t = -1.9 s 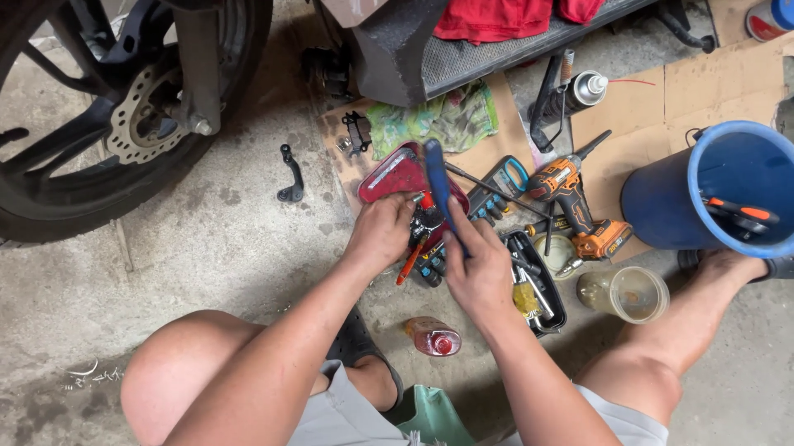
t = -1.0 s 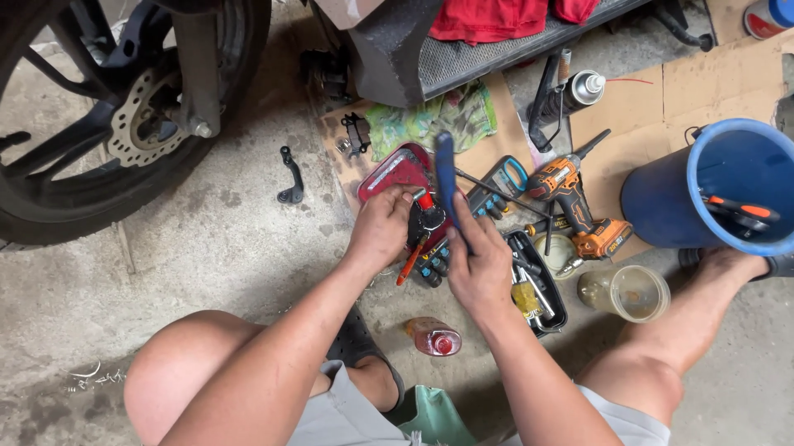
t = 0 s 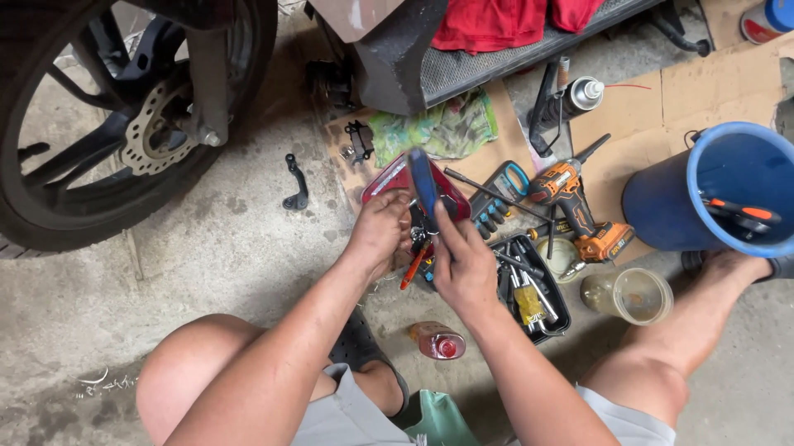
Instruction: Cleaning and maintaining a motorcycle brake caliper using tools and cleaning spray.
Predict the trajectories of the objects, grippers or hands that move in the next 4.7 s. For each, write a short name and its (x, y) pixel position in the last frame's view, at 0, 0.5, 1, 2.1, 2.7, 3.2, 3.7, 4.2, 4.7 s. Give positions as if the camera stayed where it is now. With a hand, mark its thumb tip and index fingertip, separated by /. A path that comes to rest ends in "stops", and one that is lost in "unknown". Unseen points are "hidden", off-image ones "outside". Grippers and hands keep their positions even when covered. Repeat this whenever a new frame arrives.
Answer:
blue-handled wire brush: (427, 198) (429, 218) (449, 181) (422, 193) (435, 228) (466, 205) (445, 231) (449, 242) (454, 239)
right hand: (438, 238)/(433, 207) (440, 253)/(437, 222) (457, 229)/(457, 193) (436, 237)/(430, 203) (444, 261)/(439, 232) (467, 247)/(469, 216) (455, 268)/(450, 239) (460, 285)/(456, 257) (464, 280)/(462, 248)

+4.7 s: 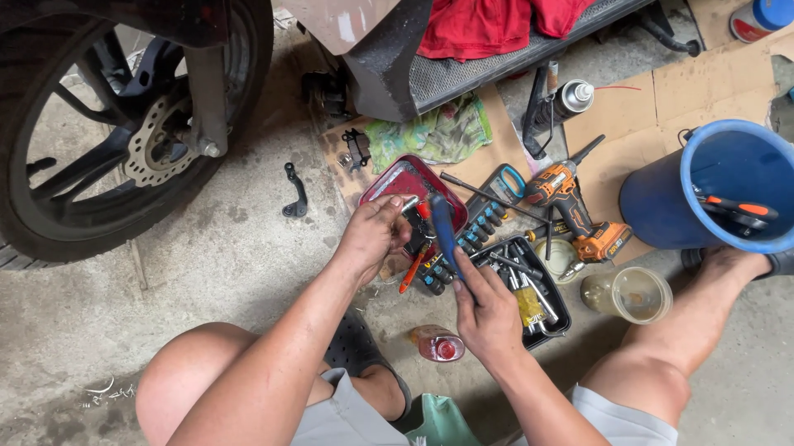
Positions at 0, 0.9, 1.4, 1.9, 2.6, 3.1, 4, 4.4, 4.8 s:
blue-handled wire brush: (447, 242) (448, 246) (447, 214) stops
plastic bottle with red cap: (437, 343) (437, 343) (437, 343) (439, 344) (468, 345) (462, 337) (464, 329) (473, 329) (474, 331)
silver metal caliper pin: (407, 204) (400, 204) (394, 192) (401, 203) (419, 221) hidden hidden hidden hidden
left hand: (394, 198)/(410, 198) (386, 192)/(392, 202) (397, 194)/(403, 189) (408, 213)/(414, 192) (422, 227)/(420, 203) (416, 206)/(422, 220) (412, 210)/(423, 225) (422, 220)/(431, 227) (420, 223)/(429, 217)
right hand: (457, 282)/(454, 250) (457, 282)/(452, 253) (457, 238)/(458, 210) (443, 366)/(434, 318) (450, 300)/(459, 296) (426, 295)/(450, 292) (435, 285)/(459, 290) (445, 287)/(465, 293) (440, 290)/(462, 293)

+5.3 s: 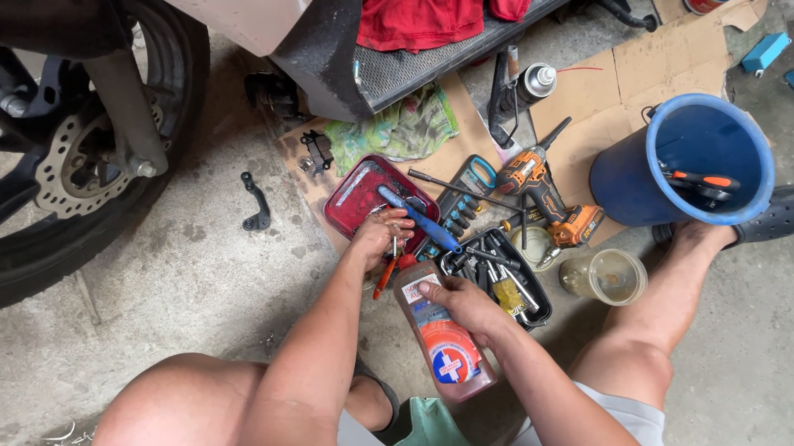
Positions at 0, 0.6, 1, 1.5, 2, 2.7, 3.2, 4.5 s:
plastic bottle with red cap: (442, 331) (449, 342) (447, 331) (455, 345) (452, 339) (450, 338) (455, 338) (462, 338)
silver metal caliper pin: (395, 244) (391, 238) (387, 227) (390, 229) (392, 223) (385, 190) (382, 194) (370, 207)
left hand: (397, 233)/(405, 213) (399, 225)/(388, 218) (393, 230)/(392, 211) (386, 236)/(393, 211) (394, 226)/(395, 208) (384, 197)/(389, 185) (373, 192)/(384, 175) (361, 213)/(370, 203)
right hand: (415, 285)/(436, 287) (409, 304)/(433, 298) (410, 292)/(428, 289) (414, 307)/(437, 300) (431, 325)/(445, 307) (452, 356)/(447, 316) (458, 357)/(449, 319) (460, 353)/(459, 319)

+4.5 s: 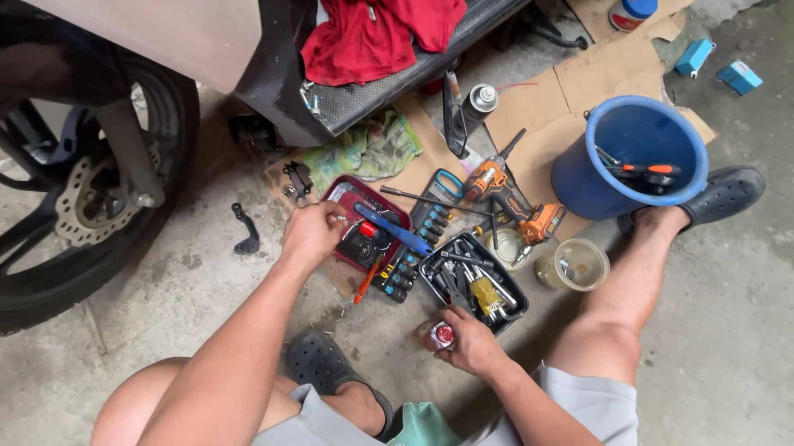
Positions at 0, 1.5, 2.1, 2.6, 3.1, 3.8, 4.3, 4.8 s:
plastic bottle with red cap: (438, 334) (430, 331) (427, 333) (541, 239) (547, 169) (543, 194) stops
silver metal caliper pin: (341, 219) (344, 223) (340, 224) (336, 228) (336, 225) (341, 220) (336, 232) (330, 245)
left hand: (333, 224)/(341, 216) (338, 229)/(342, 224) (329, 230)/(335, 220) (332, 236)/(336, 231) (331, 232)/(335, 228) (333, 229)/(340, 220) (355, 232)/(361, 228) (342, 250)/(351, 248)
right hand: (442, 353)/(438, 320) (434, 344)/(434, 324) (433, 354)/(430, 323) (558, 242)/(571, 220) (554, 153)/(565, 145) (579, 203)/(601, 181) unknown

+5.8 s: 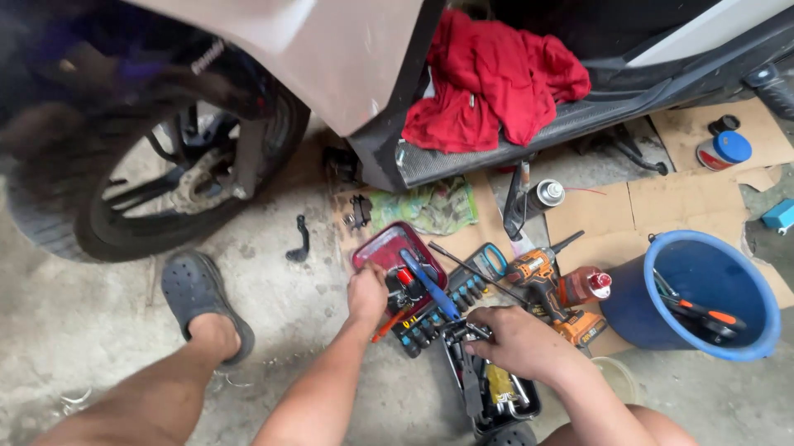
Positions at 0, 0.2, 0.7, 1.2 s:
silver metal caliper pin: (387, 278) (393, 274) (408, 214) (404, 175)
left hand: (378, 274)/(380, 274) (385, 281)/(385, 278) (397, 233)/(394, 227) (407, 185)/(403, 185)
right hand: (475, 348)/(474, 323) (483, 343)/(478, 321) (500, 346)/(497, 325) (491, 348)/(489, 332)

